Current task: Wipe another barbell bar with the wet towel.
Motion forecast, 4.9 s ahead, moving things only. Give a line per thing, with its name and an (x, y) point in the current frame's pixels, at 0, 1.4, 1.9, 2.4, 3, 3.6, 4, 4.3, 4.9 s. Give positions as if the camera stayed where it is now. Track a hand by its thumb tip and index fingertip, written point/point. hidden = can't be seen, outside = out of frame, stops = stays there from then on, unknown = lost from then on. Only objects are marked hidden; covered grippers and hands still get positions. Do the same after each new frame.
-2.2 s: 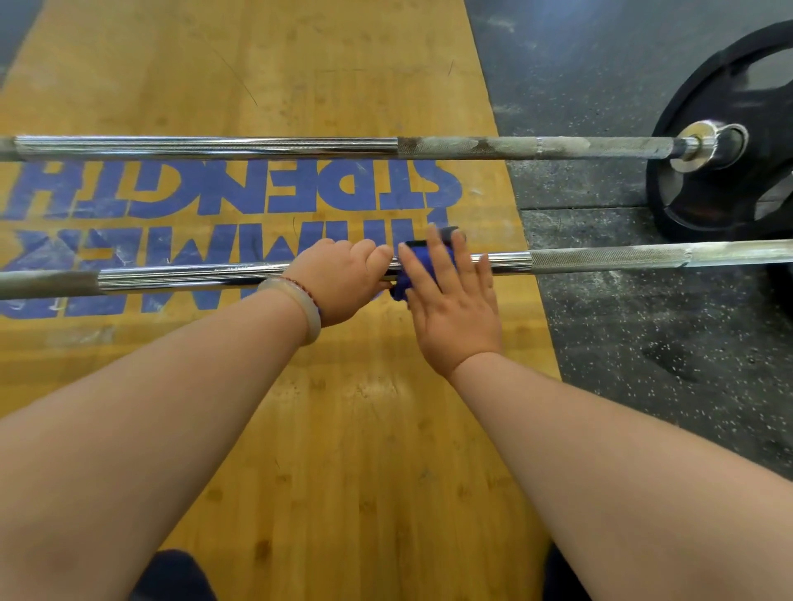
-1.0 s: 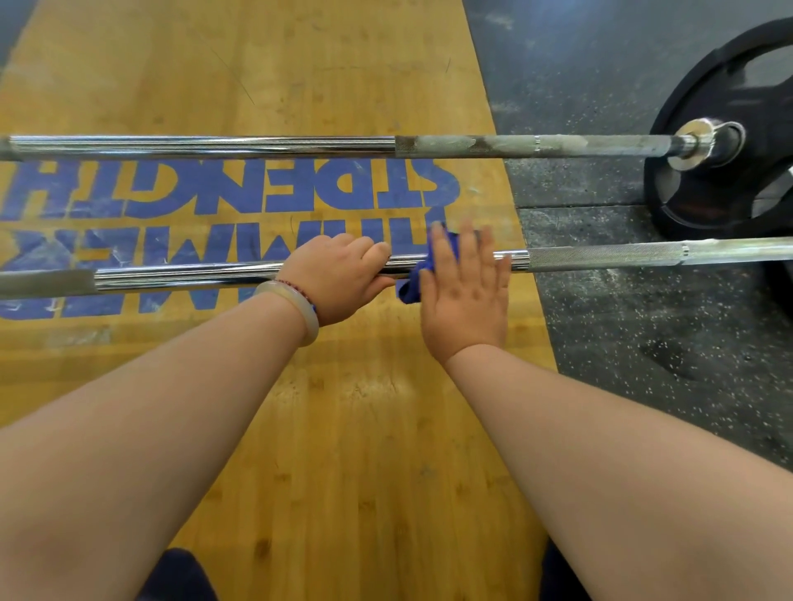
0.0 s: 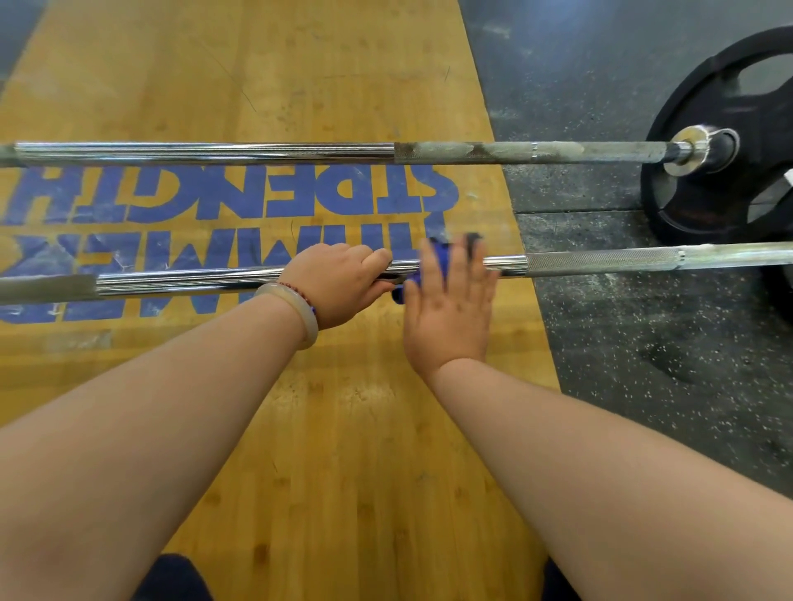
blue towel with black trim: (436, 266) (426, 276) (383, 285) (400, 281) (394, 286) (355, 290) (373, 282) (356, 279) (377, 269)
steel barbell with one black plate per end: (312, 275) (314, 281) (317, 281) (316, 282) (317, 282) (320, 281) (313, 281) (316, 281) (328, 282)
left hand: (392, 277)/(383, 257) (370, 283)/(346, 269) (356, 291)/(339, 271) (339, 276)/(329, 262) (336, 275)/(325, 263) (312, 279)/(295, 272) (311, 274)/(293, 279) (317, 287)/(303, 270) (316, 283)/(300, 283)
right hand: (410, 277)/(424, 239) (419, 265)/(426, 259) (375, 288)/(376, 263) (394, 279)/(392, 248) (385, 281)/(392, 251) (352, 282)/(352, 242) (373, 277)/(381, 243) (371, 254)/(376, 246) (362, 283)/(370, 254)

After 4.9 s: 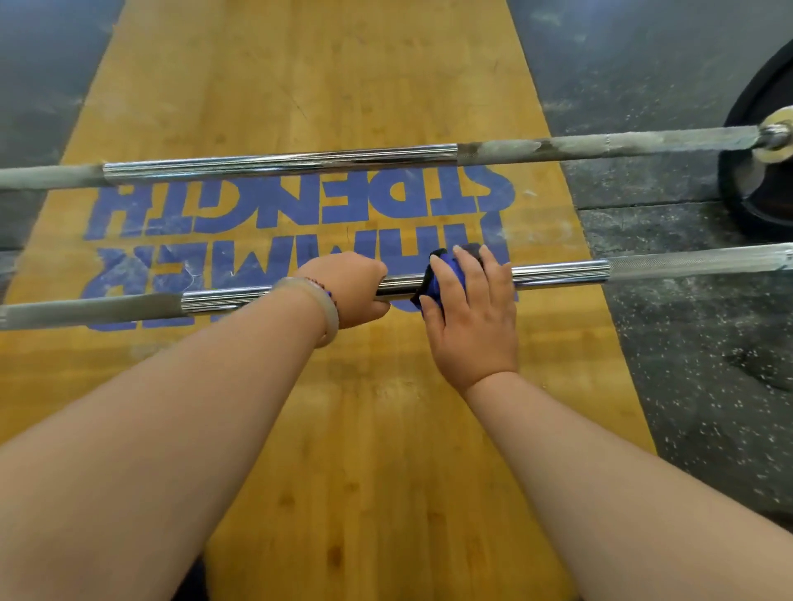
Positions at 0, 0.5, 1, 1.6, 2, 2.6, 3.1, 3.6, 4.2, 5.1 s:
blue towel with black trim: (450, 274) (410, 298) (399, 291) (418, 284) (447, 247) (424, 277) (471, 270) (477, 266) (387, 286) (445, 275)
left hand: (384, 288)/(369, 290) (347, 301)/(365, 267) (365, 283)/(365, 269) (352, 302)/(351, 279) (353, 292)/(353, 275) (355, 290)/(354, 274) (344, 297)/(348, 282) (347, 282)/(352, 277) (345, 302)/(353, 270) (372, 293)/(350, 281)
right hand: (435, 289)/(442, 258) (410, 289)/(425, 248) (408, 298)/(400, 265) (403, 309)/(408, 265) (468, 237)/(475, 210) (423, 277)/(421, 256) (464, 248)/(475, 273) (464, 276)/(466, 259) (383, 308)/(378, 271) (421, 289)/(444, 252)

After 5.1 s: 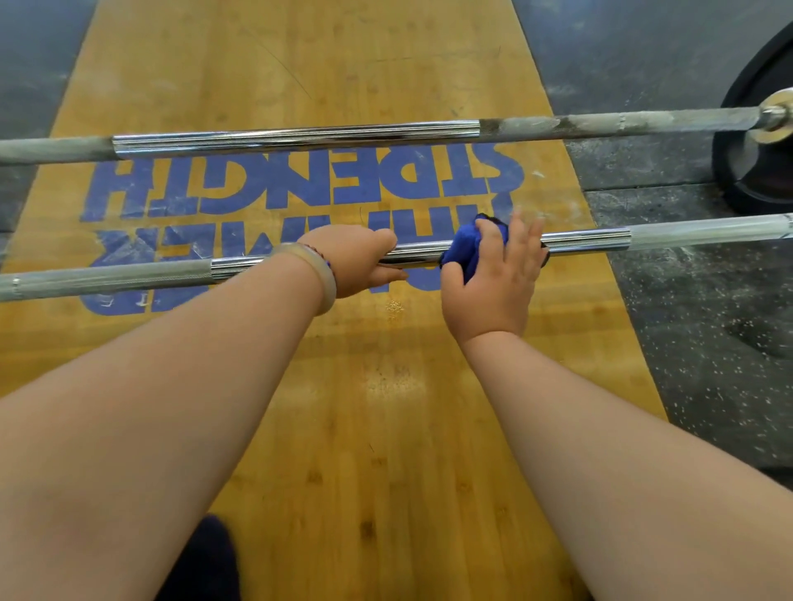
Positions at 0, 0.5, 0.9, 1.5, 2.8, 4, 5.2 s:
blue towel with black trim: (477, 247) (452, 254) (454, 251) (425, 259) (380, 267) (351, 268) (351, 262)
left hand: (403, 266)/(379, 255) (367, 270)/(372, 250) (371, 254)/(377, 244) (378, 269)/(365, 238) (313, 287)/(314, 248) (305, 289)/(312, 258) (325, 270)/(320, 247)
right hand: (455, 260)/(474, 224) (434, 259)/(434, 239) (436, 260)/(429, 236) (410, 258)/(408, 245) (372, 262)/(372, 247) (336, 271)/(335, 252) (334, 271)/(331, 238)

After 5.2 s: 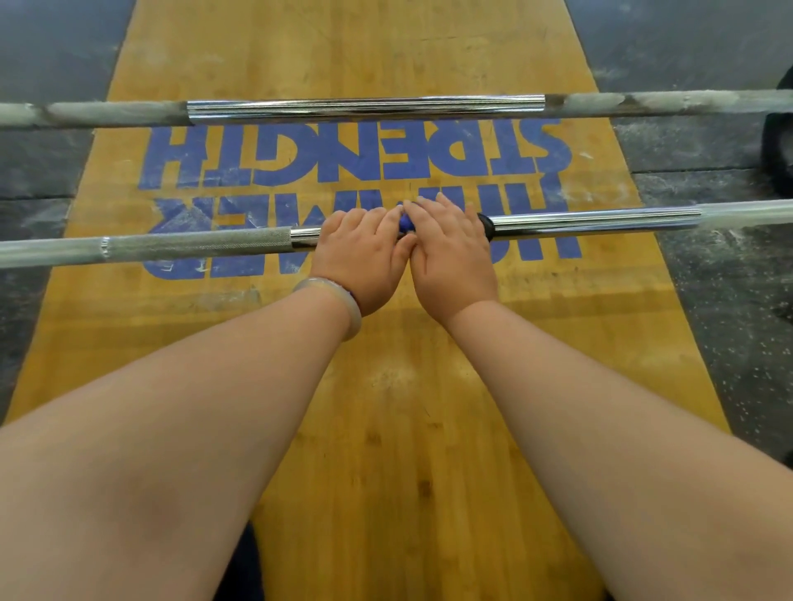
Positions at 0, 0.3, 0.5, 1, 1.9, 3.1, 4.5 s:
blue towel with black trim: (428, 227) (449, 227) (448, 238) (413, 218) (398, 234) (416, 229) (386, 228)
left hand: (409, 231)/(392, 213) (444, 220)/(446, 186) (450, 248)/(435, 211) (403, 210)/(410, 203) (414, 250)/(395, 208) (405, 253)/(435, 214) (400, 242)/(390, 205)
right hand: (413, 234)/(407, 204) (461, 219)/(451, 183) (470, 227)/(454, 189) (466, 222)/(467, 196) (457, 238)/(472, 194) (465, 244)/(461, 190) (473, 273)/(471, 205)

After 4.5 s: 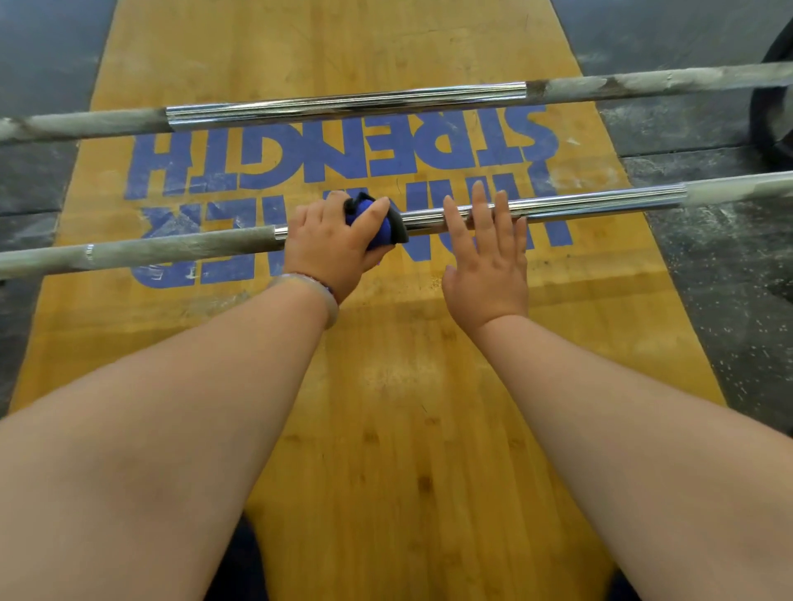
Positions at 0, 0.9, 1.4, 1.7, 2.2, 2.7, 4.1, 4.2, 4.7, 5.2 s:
blue towel with black trim: (370, 223) (367, 220) (371, 219) (376, 216) (393, 220) (433, 213) (507, 207) (476, 212) (313, 175) outside
left hand: (386, 237)/(374, 200) (384, 237)/(391, 198) (366, 235)/(380, 195) (386, 230)/(378, 188) (395, 246)/(408, 204) (429, 233)/(442, 189) (498, 225)/(522, 183) (454, 238)/(483, 195) (295, 192)/(333, 131) outside
right hand: (461, 264)/(455, 195) (451, 253)/(449, 176) (452, 252)/(448, 175) (449, 263)/(457, 183) (443, 259)/(454, 176) (459, 255)/(473, 176) (523, 264)/(563, 191) (510, 260)/(545, 185) (382, 210)/(381, 63) outside

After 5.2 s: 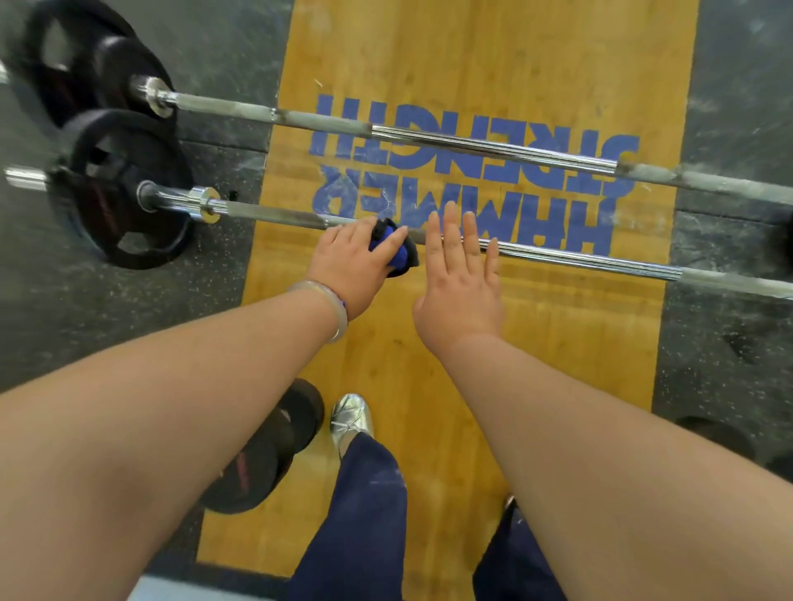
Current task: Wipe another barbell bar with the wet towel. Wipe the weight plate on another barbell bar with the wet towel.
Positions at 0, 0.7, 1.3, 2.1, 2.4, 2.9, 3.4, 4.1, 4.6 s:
blue towel with black trim: (389, 248) (273, 139) (181, 52) outside (108, 45) (171, 172) (189, 182) (175, 196) (172, 197)
left hand: (392, 256)/(401, 217) (272, 150)/(273, 100) (178, 65)/(179, 15) outside (107, 59)/(102, 17) (173, 177)/(169, 149) (191, 184)/(190, 167) (181, 206)/(171, 165) (161, 213)/(155, 175)
right hand: (437, 278)/(444, 209) (362, 180)/(352, 67) (236, 78)/outside outside (154, 58)/outside (191, 183)/(182, 132) (189, 181)/(200, 152) (188, 203)/(165, 163) (177, 207)/(180, 185)

